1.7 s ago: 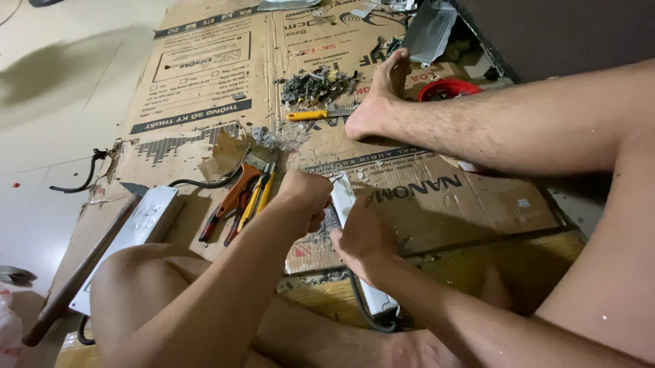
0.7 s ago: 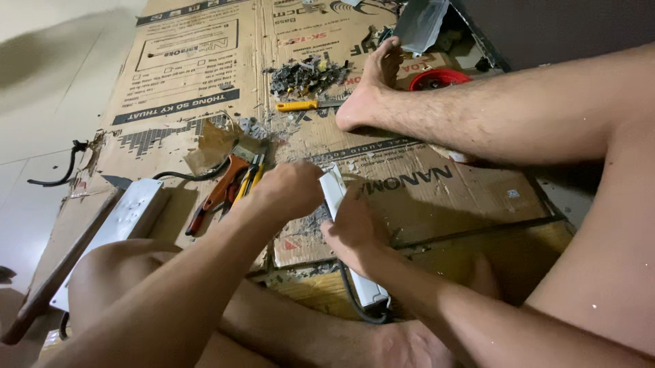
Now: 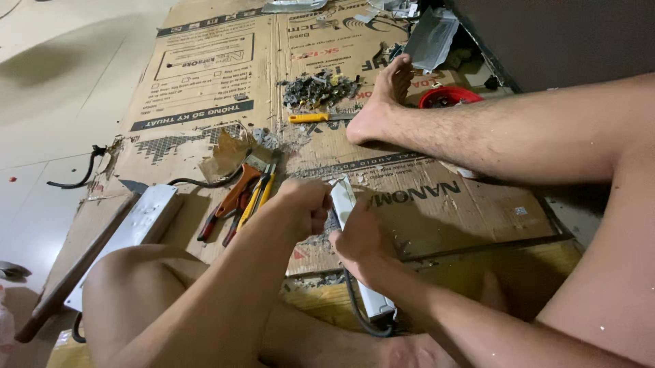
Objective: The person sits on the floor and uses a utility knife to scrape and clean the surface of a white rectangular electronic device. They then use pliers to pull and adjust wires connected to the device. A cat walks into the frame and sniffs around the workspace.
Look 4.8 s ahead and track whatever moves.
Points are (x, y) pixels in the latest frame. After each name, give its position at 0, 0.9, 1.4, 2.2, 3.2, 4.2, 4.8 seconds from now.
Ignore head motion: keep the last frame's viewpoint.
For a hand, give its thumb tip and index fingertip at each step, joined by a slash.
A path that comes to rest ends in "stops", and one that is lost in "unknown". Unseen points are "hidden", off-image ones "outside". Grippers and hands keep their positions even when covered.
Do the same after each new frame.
yellow-handled screwdriver: (327, 185) (328, 189) (327, 187) (325, 187) hidden (237, 214) (240, 204)
left hand: (325, 191)/(329, 201) (330, 186)/(332, 191) (326, 205)/(323, 217) (326, 188)/(320, 200) (335, 177)/(322, 195) (226, 219)/(207, 210) (251, 219)/(234, 219)
right hand: (330, 239)/(354, 211) (331, 236)/(356, 215) (337, 231)/(359, 210) (334, 232)/(352, 214) (343, 235)/(357, 209) stops

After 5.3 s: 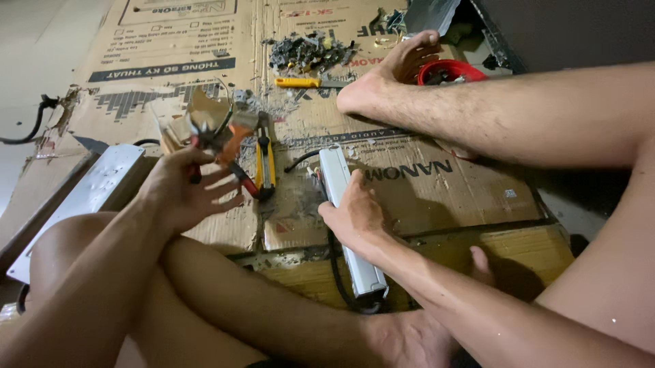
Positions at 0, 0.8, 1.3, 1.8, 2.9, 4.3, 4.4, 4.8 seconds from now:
red and black pliers: (213, 151) (307, 166) (317, 158) (314, 162) (308, 165) (308, 162) (309, 162) (246, 179)
left hand: (213, 158)/(205, 166) (245, 194)/(268, 178) (244, 187)/(274, 162) (272, 177)/(278, 163) (290, 183)/(275, 194) (284, 189)/(277, 183) (287, 188)/(280, 183) (233, 198)/(213, 180)
right hand: (327, 211)/(358, 177) (332, 215)/(354, 177) (353, 183)/(353, 180) (335, 202)/(343, 191) (344, 194)/(346, 182) (341, 198)/(356, 170) (340, 198)/(355, 169) (328, 202)/(353, 177)

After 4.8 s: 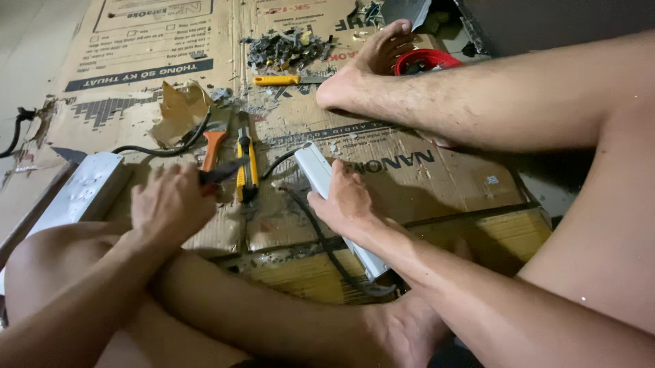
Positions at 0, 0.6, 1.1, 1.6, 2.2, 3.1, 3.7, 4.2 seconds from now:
white rectangular power supply with black cables: (343, 209) (343, 210) (342, 209) (343, 210) (347, 209) (352, 200) stops
yellow-handled screwdriver: (175, 172) (175, 172) hidden hidden (204, 201) (250, 209) (248, 209) (258, 207)
red and black pliers: (210, 180) (193, 160) (174, 166) (146, 175) stops
left hand: (213, 201)/(192, 184) (201, 178)/(208, 177) (202, 196)/(191, 190) (191, 188)/(173, 182) (209, 227)/(199, 216) (238, 219)/(241, 229) (252, 211)/(258, 214) (260, 230)/(250, 235)
right hand: (310, 198)/(335, 172) (312, 200)/(336, 169) (312, 200)/(336, 169) (313, 201)/(337, 168) (315, 208)/(334, 170) (301, 193)/(317, 201) (291, 216)/(315, 199) (301, 217)/(310, 197)

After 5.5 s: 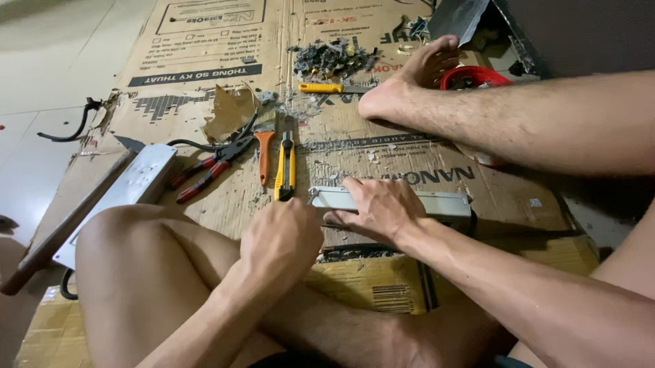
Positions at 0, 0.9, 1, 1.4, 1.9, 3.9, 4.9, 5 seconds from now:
yellow-handled screwdriver: (309, 201) (310, 208) (311, 206) (314, 208) (314, 209) (326, 208) (333, 209) (333, 207)
left hand: (314, 219)/(297, 233) (311, 228)/(307, 244) (306, 237)/(297, 240) (320, 218)/(321, 239) (317, 229)/(305, 242) (331, 233)/(322, 239) (339, 226)/(335, 238) (344, 217)/(341, 232)
right hand: (335, 215)/(351, 199) (332, 218)/(349, 201) (331, 220)/(349, 203) (333, 217)/(349, 200) (334, 218)/(350, 198) (341, 211)/(354, 200) (348, 193)/(354, 197) (348, 191)/(353, 195)

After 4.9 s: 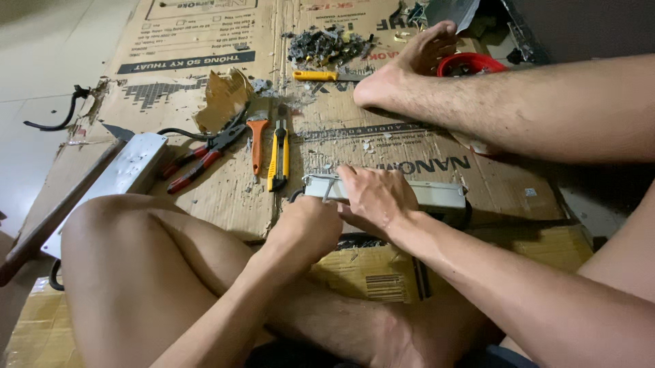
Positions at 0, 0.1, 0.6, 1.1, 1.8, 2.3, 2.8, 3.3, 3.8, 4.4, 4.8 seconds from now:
white rectangular power supply with black cables: (385, 195) (385, 193) (381, 193) (360, 194) stops
yellow-handled screwdriver: (326, 196) (326, 194) (321, 199) (302, 194) (300, 196) (300, 194) (299, 194) (303, 199) (305, 195) stops
left hand: (332, 213)/(329, 225) (337, 204)/(335, 219) (343, 207)/(322, 216) (297, 207)/(292, 220) (291, 209)/(283, 224) (291, 208)/(286, 223) (292, 212)/(284, 216) (304, 208)/(293, 221) (294, 212)/(289, 225) (309, 200)/(315, 227) (299, 199)/(300, 220)
right hand: (342, 180)/(348, 184) (342, 178)/(347, 182) (350, 213)/(356, 185) (329, 210)/(345, 187) (329, 212)/(342, 190) (330, 210)/(345, 188) (327, 212)/(346, 183) (320, 215)/(351, 190) (328, 211)/(342, 189) stops

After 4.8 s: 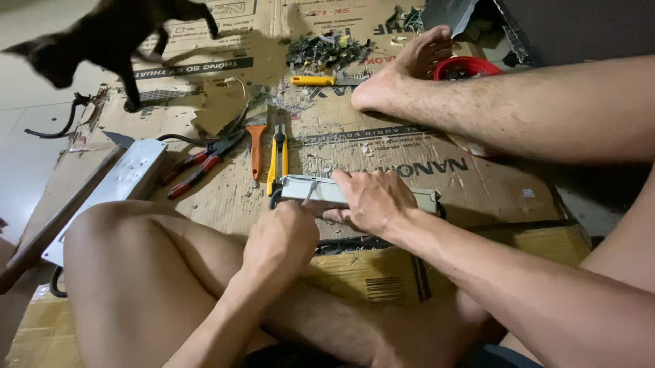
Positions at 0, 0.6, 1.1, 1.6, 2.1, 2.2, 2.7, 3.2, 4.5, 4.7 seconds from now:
yellow-handled screwdriver: (308, 197) (308, 204) (289, 236) (283, 247) (284, 243) (285, 243) (287, 242) hidden (288, 208) (287, 202)
left hand: (298, 203)/(299, 224) (303, 222)/(294, 221) (240, 179)/(303, 197) (238, 184)/(300, 194) (240, 181)/(305, 197) (239, 179)/(305, 198) (243, 184)/(308, 199) (245, 180)/(306, 200) (237, 181)/(307, 201) (234, 182)/(309, 201)
right hand: (329, 216)/(342, 193) (333, 213)/(343, 193) (296, 207)/(294, 194) (287, 233)/(261, 230) (295, 236)/(275, 233) (301, 234)/(277, 231) (303, 234)/(277, 230) (293, 234)/(277, 230) (282, 273)/(253, 212) (280, 269)/(255, 208)

